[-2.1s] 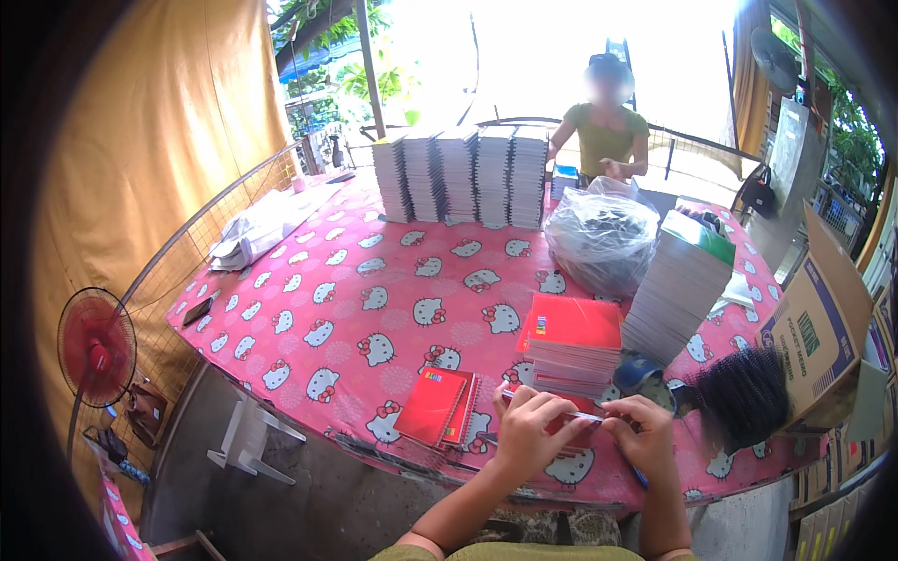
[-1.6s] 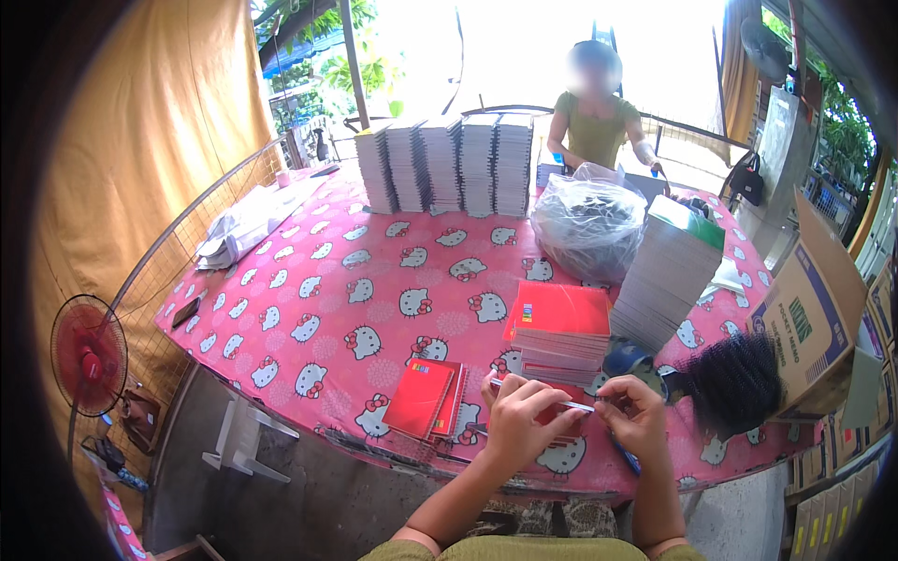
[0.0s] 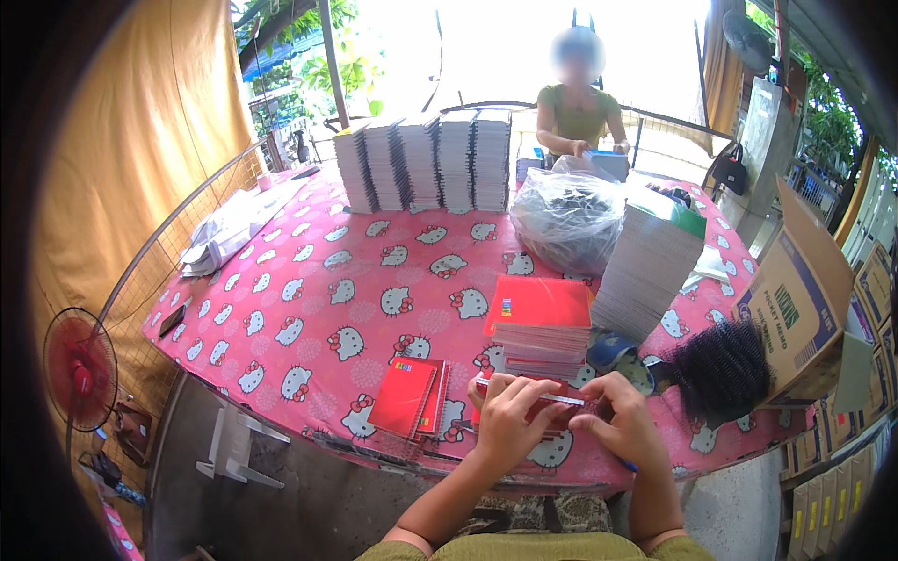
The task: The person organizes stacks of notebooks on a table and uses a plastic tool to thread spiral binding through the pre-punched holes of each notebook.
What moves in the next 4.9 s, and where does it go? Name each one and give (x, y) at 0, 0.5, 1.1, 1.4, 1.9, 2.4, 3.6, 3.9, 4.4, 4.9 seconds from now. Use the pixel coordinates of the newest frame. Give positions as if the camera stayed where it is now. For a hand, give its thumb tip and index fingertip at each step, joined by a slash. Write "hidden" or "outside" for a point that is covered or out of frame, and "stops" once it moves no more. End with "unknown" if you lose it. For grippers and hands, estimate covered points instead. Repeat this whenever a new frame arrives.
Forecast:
blue slipper: (620, 360) (620, 360) (620, 360) (620, 360) (620, 360) (620, 360) (613, 369) (642, 367) (640, 361) (571, 367)
left hand: (562, 406)/(552, 393) (558, 405)/(550, 394) (552, 401)/(552, 388) (554, 404)/(552, 389) (556, 404)/(554, 388) (557, 403)/(555, 388) (566, 413)/(556, 393) (572, 413)/(558, 383) (542, 397)/(520, 366) (522, 401)/(518, 375)
right hand: (580, 409)/(587, 396) (575, 407)/(583, 400) (568, 402)/(578, 396) (570, 403)/(577, 394) (578, 400)/(582, 394) (575, 401)/(585, 395) (619, 390)/(615, 378) (610, 390)/(612, 377) (594, 387)/(594, 373) (584, 389)/(580, 365)

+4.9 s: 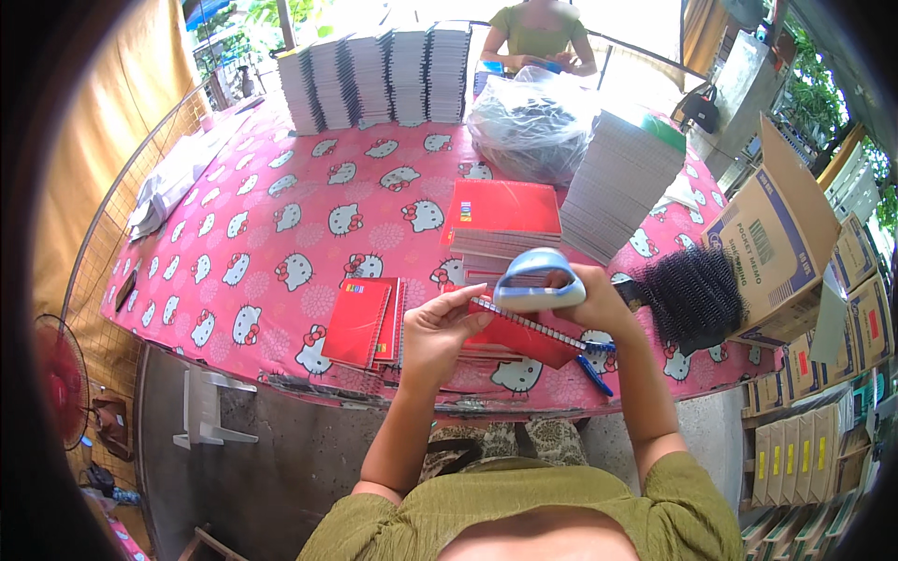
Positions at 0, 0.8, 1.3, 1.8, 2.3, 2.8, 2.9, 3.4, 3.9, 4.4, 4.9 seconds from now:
red notebook: (522, 334) (493, 315) (497, 312) (507, 319) (363, 325) stops
red notebook: hidden (465, 309) (465, 309) (465, 309) (465, 309) (495, 321) (508, 321) (503, 322) (518, 312) (543, 324) (545, 323)
blue slipper: (539, 282) (588, 285) stops
blue-handled pliers: (592, 365) (592, 365) (581, 366) (542, 389) (573, 367) (623, 360) stops
black spiral coil: hidden hidden hidden hidden hidden hidden hidden hidden hidden (622, 304) (558, 320)
left hand: (487, 320)/(482, 290) (489, 357)/(484, 345) (496, 354)/(501, 335) (498, 361)/(504, 352) (330, 337)/(323, 345) (412, 314)/(382, 294) (434, 312)/(401, 286) (462, 326)/(417, 279) (523, 323)/(516, 296) (523, 318)/(522, 311) (527, 323)/(525, 308)
right hand: (554, 306)/(549, 280) (581, 371)/(606, 336) (568, 380)/(578, 358) (547, 391)/(527, 395) (565, 373)/(584, 349) (530, 319)/(540, 304) (537, 320)/(549, 304) (527, 325)/(549, 306) (522, 332)/(536, 313) (626, 308)/(631, 298) (550, 327)/(555, 314)

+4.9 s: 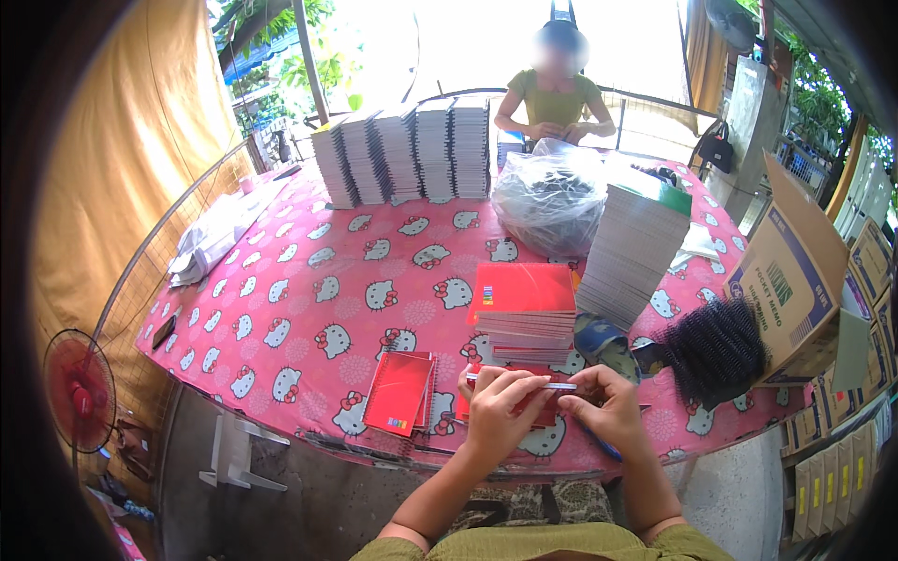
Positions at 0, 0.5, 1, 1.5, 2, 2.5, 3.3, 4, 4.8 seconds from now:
red notebook: (540, 398) (530, 404) (532, 402) (540, 395) (542, 401) (540, 399) (540, 402) (552, 401) (519, 387)
blue slipper: (605, 348) (605, 348) (605, 348) (605, 348) (605, 348) (603, 347) (623, 376) (565, 357) (609, 354)
black spiral coil: (575, 388) (576, 397) (583, 394) (566, 396) (564, 402) (588, 402) (574, 407) (563, 392) (541, 386)
left hand: (546, 392)/(543, 379) (558, 400)/(546, 389) (554, 398)/(547, 386) (542, 400)/(542, 384) (539, 403)/(542, 388) (546, 403)/(545, 377) (549, 407)/(534, 373) (520, 389)/(507, 363) (530, 428)/(528, 417)
right hand: (567, 395)/(572, 383) (574, 403)/(572, 391) (571, 402)/(576, 385) (558, 397)/(566, 388) (556, 398)/(563, 394) (601, 386)/(622, 374) (608, 366)/(604, 352) (577, 369)/(577, 353) (596, 422)/(619, 388)

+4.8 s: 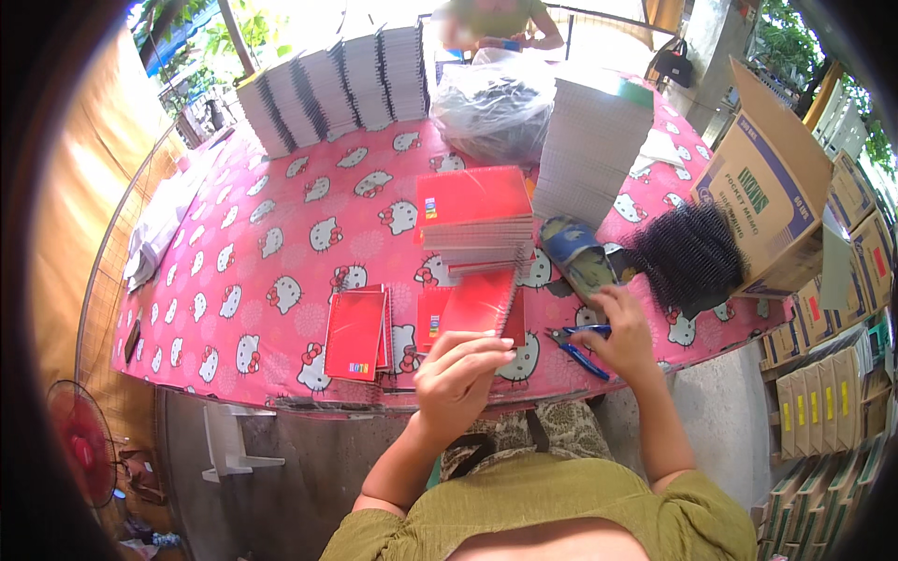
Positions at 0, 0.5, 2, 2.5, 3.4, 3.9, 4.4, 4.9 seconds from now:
red notebook: (480, 306) (493, 310) (363, 332) stops
red notebook: (435, 316) (435, 316) (491, 312) (476, 317) (507, 313) (660, 360) (582, 416) (553, 325)
blue-handled pliers: (577, 345) (554, 372) (631, 337) stops
black spiral coil: hidden hidden hidden hidden hidden hidden (636, 245) (621, 261)
left hand: (501, 352)/(496, 340) (506, 353)/(509, 341) (364, 299)/(359, 259) (481, 315)/(465, 268) (508, 306)/(503, 293) (644, 403)/(663, 372) outside/(723, 560) (561, 347)/(562, 330)
right hand: (573, 337)/(593, 299) (556, 393)/(563, 351) (519, 310)/(532, 294) (496, 320)/(511, 297) (634, 255)/(644, 255) (643, 260)/(649, 253) (630, 258)/(638, 249) (613, 270)/(617, 256)

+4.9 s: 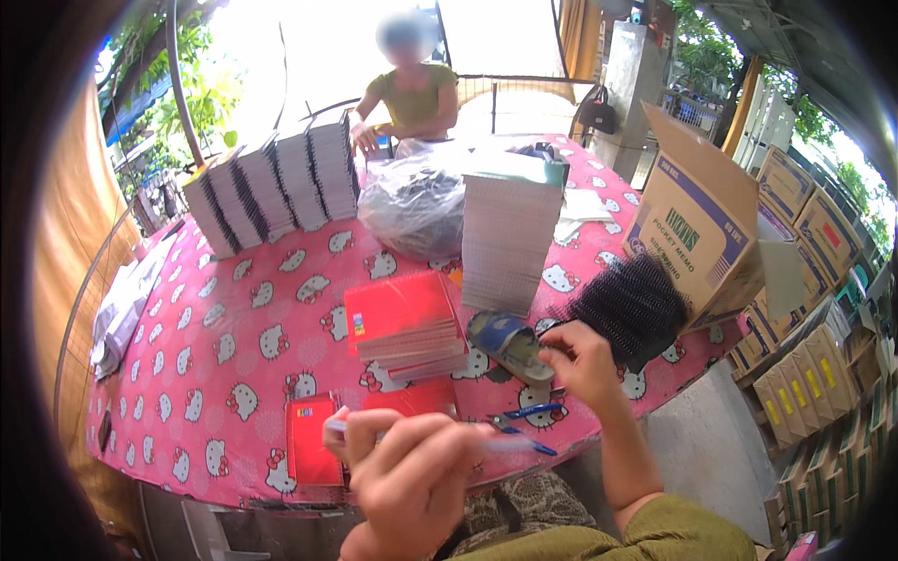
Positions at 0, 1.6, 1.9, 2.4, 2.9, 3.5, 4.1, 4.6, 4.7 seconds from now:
red notebook: (456, 440) (440, 409) (439, 413) (438, 415) (437, 415) (438, 419) (446, 421) (454, 413) (456, 417)
blue slipper: (508, 346) (508, 346) (508, 346) (508, 346) (508, 346) (508, 346) (553, 321) (550, 342) (491, 370)
black spiral coil: (547, 341) (485, 395) (489, 401) (488, 403) (485, 403) (482, 409) (525, 414) (530, 416) (490, 412)
left hand: (479, 448)/(475, 436) (457, 409)/(448, 394) (456, 412)/(446, 403) (450, 413)/(443, 398) (456, 412)/(448, 400) (455, 419)/(449, 406) (461, 421)/(444, 408) (473, 419)/(454, 393) (469, 418)/(450, 390)
right hand: (540, 351)/(542, 336) (469, 405)/(476, 386) (466, 407)/(475, 393) (467, 413)/(477, 396) (469, 407)/(470, 394) (474, 404)/(479, 402) (543, 347)/(552, 317) (511, 382)/(514, 356) (507, 383)/(504, 349)

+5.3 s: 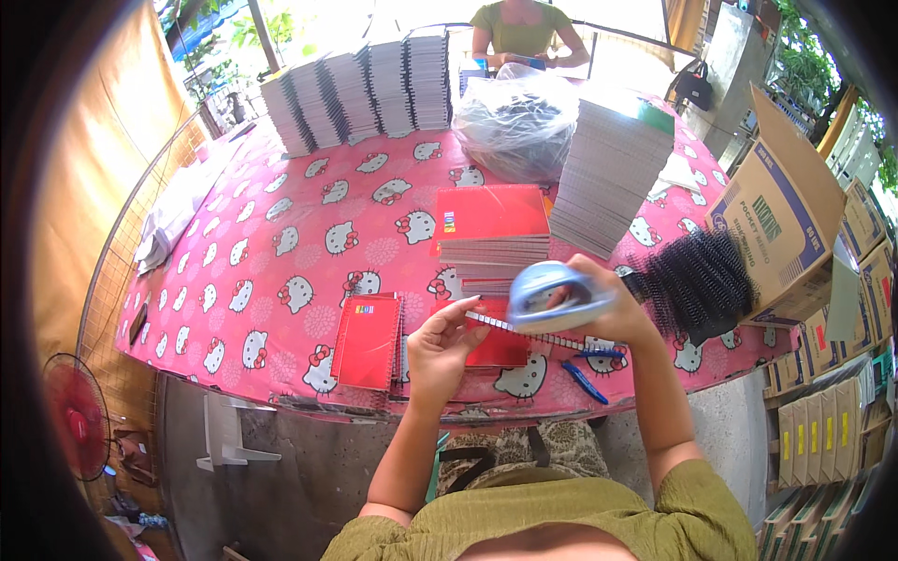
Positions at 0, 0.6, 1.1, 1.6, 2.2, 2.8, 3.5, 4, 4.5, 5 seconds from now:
red notebook: (522, 341) (489, 309) (493, 334) (493, 343) (363, 335) stops
red notebook: (497, 351) (497, 351) (497, 351) (497, 351) (497, 351) (519, 318) (521, 313) (516, 315) (516, 323) (511, 323)
blue slipper: (557, 299) (582, 276) stops
blue-handled pliers: (585, 369) (585, 369) (577, 384) (536, 413) (583, 371) (583, 371) (583, 371) (583, 371) (583, 371) hidden
black spiral coil: (533, 334) (497, 306) (517, 334) (523, 345) hidden hidden hidden hidden hidden hidden
black spiral coil: hidden hidden hidden hidden hidden hidden (565, 313) (564, 312) (551, 321) (545, 321)
left hand: (484, 329)/(474, 299) (492, 351)/(472, 346) (508, 381)/(497, 373) (503, 387)/(500, 382) (341, 347)/(322, 346) (507, 329)/(509, 312) (518, 323)/(513, 305) (520, 322)/(512, 302) (518, 329)/(513, 308) (518, 330)/(514, 310)
right hand: (561, 318)/(561, 283) (586, 324)/(607, 310) (572, 404)/(581, 371) (555, 414)/(536, 411) (538, 345)/(551, 323) (539, 328)/(549, 311) (564, 321)/(560, 300) (565, 315)/(559, 303) (543, 330)/(551, 313) (533, 326)/(542, 318)

